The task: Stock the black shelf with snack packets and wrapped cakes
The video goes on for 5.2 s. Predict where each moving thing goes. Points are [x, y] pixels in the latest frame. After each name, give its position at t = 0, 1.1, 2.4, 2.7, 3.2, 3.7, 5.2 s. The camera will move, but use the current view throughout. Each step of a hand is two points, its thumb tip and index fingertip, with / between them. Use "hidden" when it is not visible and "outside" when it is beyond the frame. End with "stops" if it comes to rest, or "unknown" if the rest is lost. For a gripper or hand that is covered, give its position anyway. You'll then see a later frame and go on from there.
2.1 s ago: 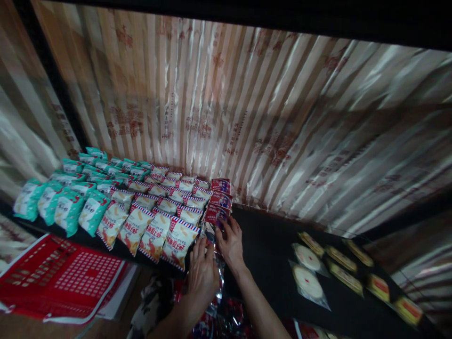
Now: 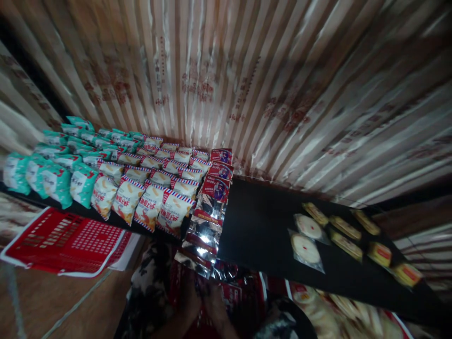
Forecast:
red and silver snack packet: hidden [239, 309] [209, 226] [208, 223] [205, 222] [205, 217] [215, 191]
left hand: [197, 291]/[201, 276] [223, 302]/[223, 304] [191, 249]/[198, 238] [190, 250]/[199, 240] [190, 251]/[199, 243] [191, 251]/[201, 246] [225, 206]/[219, 192]
right hand: [202, 283]/[196, 284] [279, 313]/[273, 283] [222, 225]/[231, 211] [220, 224]/[223, 213] [212, 218]/[217, 207] [203, 210]/[206, 199] [214, 167]/[213, 162]

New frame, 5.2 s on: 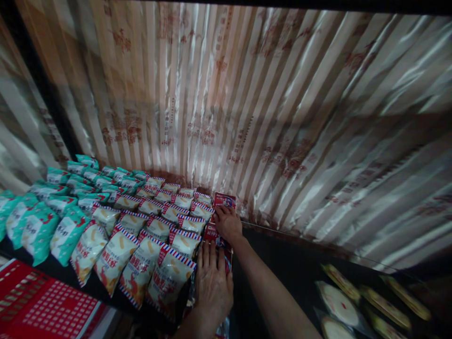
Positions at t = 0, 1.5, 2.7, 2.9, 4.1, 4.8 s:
left hand: [230, 271]/[223, 249] [227, 271]/[222, 249] [230, 272]/[222, 249] [228, 272]/[222, 250] outside outside
right hand: [216, 215]/[215, 209] [214, 216]/[214, 208] [218, 213]/[217, 206] [225, 220]/[223, 212] [251, 300]/[241, 284] outside

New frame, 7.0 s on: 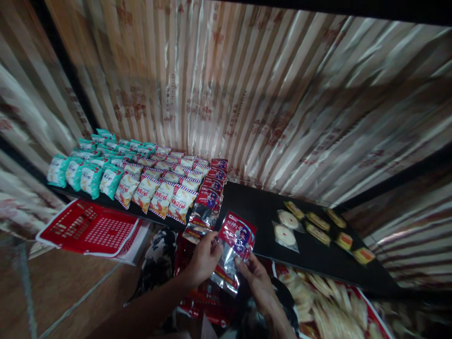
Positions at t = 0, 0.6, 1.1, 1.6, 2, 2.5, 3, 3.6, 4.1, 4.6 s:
red and silver snack packet: [232, 251] [230, 241] [210, 220] [208, 218] [208, 216] [208, 219] [207, 220] [212, 214] [208, 209] [207, 208]
left hand: [221, 246]/[222, 240] [211, 254]/[216, 235] [195, 231]/[200, 218] [193, 229]/[197, 217] [194, 229]/[196, 218] [194, 228]/[195, 216] [193, 230]/[194, 220] [192, 228]/[193, 222] [205, 227]/[208, 215] [205, 225]/[209, 213]
right hand: [238, 257]/[234, 250] [234, 243]/[232, 236] [213, 219]/[216, 215] [211, 217]/[219, 211] [212, 217]/[217, 214] [212, 218]/[216, 217] [214, 221]/[215, 222] [220, 211]/[219, 215] [217, 203]/[223, 201] [212, 206]/[214, 200]

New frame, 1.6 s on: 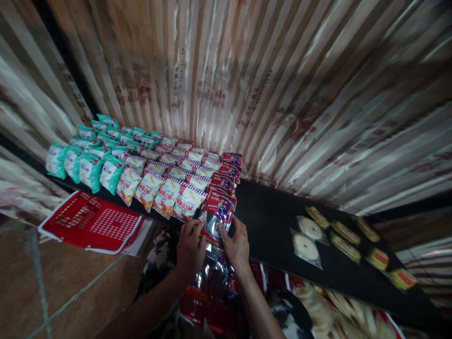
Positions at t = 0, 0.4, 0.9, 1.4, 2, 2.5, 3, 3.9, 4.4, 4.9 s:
red and silver snack packet: [217, 220] [217, 218] [217, 222] [216, 223] [222, 218] [217, 210] [217, 209] [221, 209] stops
left hand: [201, 236]/[206, 222] [202, 235]/[205, 223] [202, 235]/[203, 221] [200, 237]/[202, 225] [200, 236]/[201, 227] [215, 236]/[220, 222] [215, 233]/[221, 219] [212, 299]/[215, 300] [207, 289]/[212, 291] [211, 283]/[216, 278]
right hand: [223, 224]/[231, 216] [224, 223]/[229, 219] [223, 225]/[227, 222] [225, 230]/[226, 228] [234, 219]/[231, 222] [230, 208]/[236, 204] [224, 210]/[225, 203] [229, 285]/[225, 282] [233, 278]/[229, 272] [226, 281]/[220, 281]

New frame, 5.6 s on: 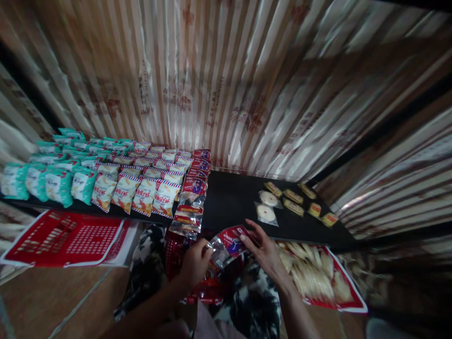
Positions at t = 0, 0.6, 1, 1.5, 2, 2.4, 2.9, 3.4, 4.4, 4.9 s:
red and silver snack packet: [225, 248] [230, 221] [221, 185] [206, 158] [204, 156] [202, 155] [202, 153] [202, 157] stops
left hand: [209, 249]/[210, 252] [215, 226]/[215, 231] [211, 195]/[213, 181] [209, 174]/[207, 164] [205, 166]/[205, 162] [205, 166]/[204, 160] [205, 166]/[203, 158] [211, 180]/[212, 173] [211, 269]/[218, 263] [203, 261]/[201, 257]
right hand: [242, 235]/[244, 221] [234, 233]/[227, 228] [225, 185]/[223, 186] [211, 160]/[209, 161] [208, 156]/[211, 152] [206, 155]/[204, 157] [208, 155]/[204, 157] [214, 170]/[209, 170] [212, 253]/[206, 254] [209, 255]/[207, 250]

